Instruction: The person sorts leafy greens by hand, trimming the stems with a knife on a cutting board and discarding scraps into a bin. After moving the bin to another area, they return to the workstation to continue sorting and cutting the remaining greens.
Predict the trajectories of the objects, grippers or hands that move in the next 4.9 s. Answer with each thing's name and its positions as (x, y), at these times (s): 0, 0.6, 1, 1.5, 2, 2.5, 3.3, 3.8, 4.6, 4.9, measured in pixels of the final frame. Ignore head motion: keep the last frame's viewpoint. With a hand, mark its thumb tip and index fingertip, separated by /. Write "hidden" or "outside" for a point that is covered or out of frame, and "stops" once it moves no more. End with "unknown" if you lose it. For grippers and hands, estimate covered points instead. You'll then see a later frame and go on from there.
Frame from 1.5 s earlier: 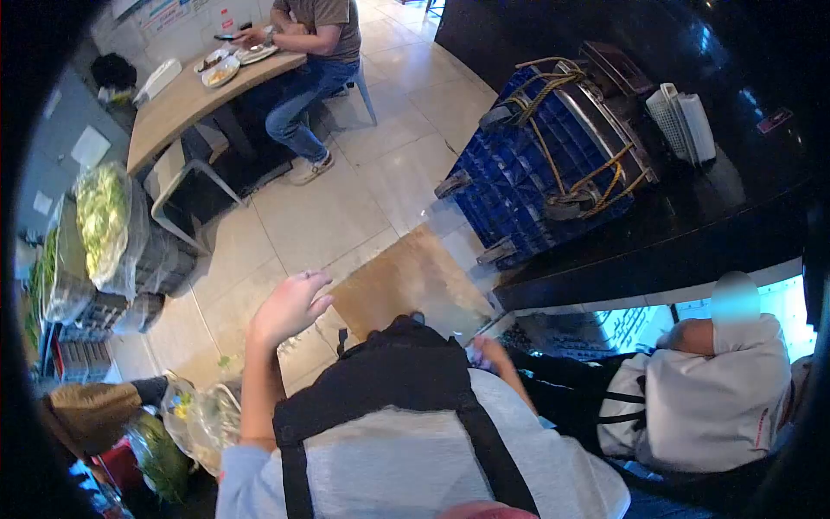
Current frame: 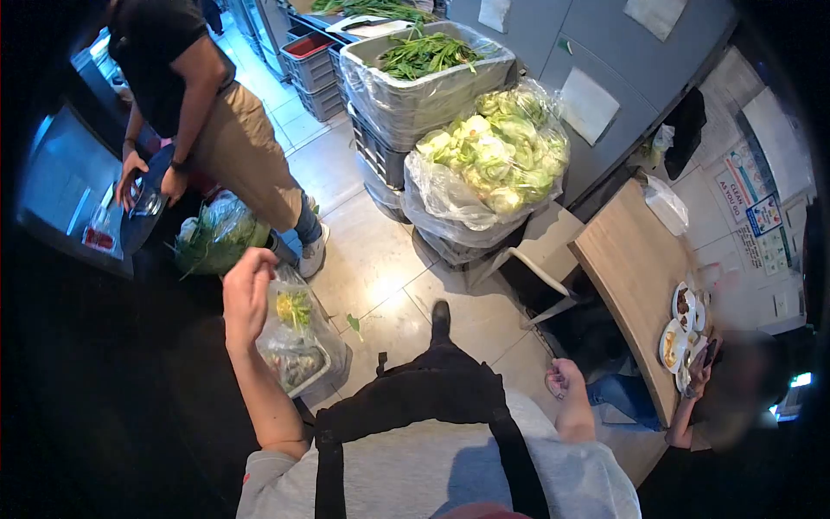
left hand: (266, 273)/(269, 270) (290, 173)/(284, 166) (283, 122)/(290, 113) (386, 60)/(394, 57) (430, 19)/(432, 18) (407, 28)/(409, 24) (349, 42)/(339, 48) (355, 42)/(353, 56) (356, 48)/(349, 53) (356, 46)/(351, 50)
right hand: (551, 360)/(549, 365) (453, 112)/(458, 115) (448, 80)/(451, 83) (488, 117)/(493, 127) (488, 233)/(491, 243) (467, 225)/(469, 236) (443, 73)/(446, 85) (447, 81)/(447, 91) (452, 78)/(445, 83) (450, 76)/(443, 80)

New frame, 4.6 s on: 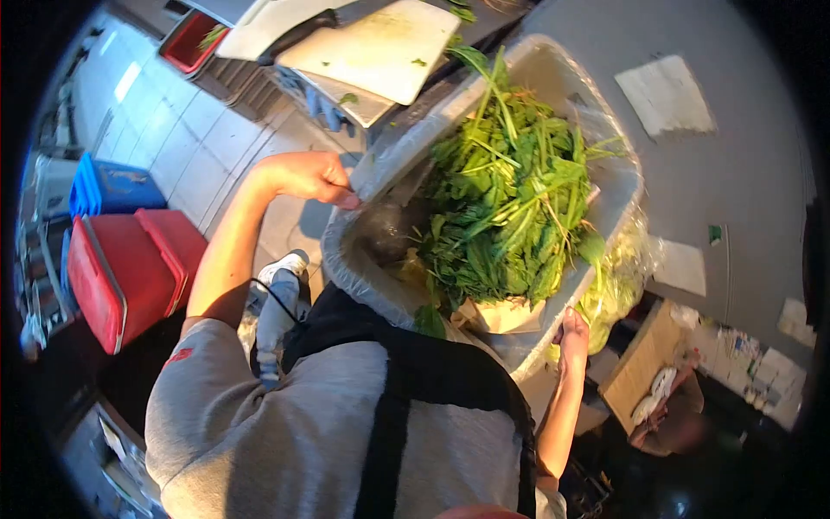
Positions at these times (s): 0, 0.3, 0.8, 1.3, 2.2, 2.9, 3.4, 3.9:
gray plastic-lined bin of vegetable scraps: (490, 208) (492, 210) (492, 210) (515, 202) (515, 195) stops
black-handled kitchen knife: (327, 18) (327, 18) (327, 18) (327, 18) (327, 18) (348, 8) (370, 114) (354, 143)
small bunch of leafy greens: hidden hidden hidden hidden hidden outside hidden (321, 9)
left hand: (350, 207)/(331, 207) (353, 207)/(332, 201) (355, 202)/(336, 206) (260, 5)/outside outside outside unknown
right hand: (569, 307)/(556, 317) (569, 306)/(557, 319) (569, 307)/(557, 317) (572, 293)/(593, 289) (283, 153)/(294, 136) (285, 36)/(321, 3) (283, 160)/(329, 140) (281, 178)/(328, 173)

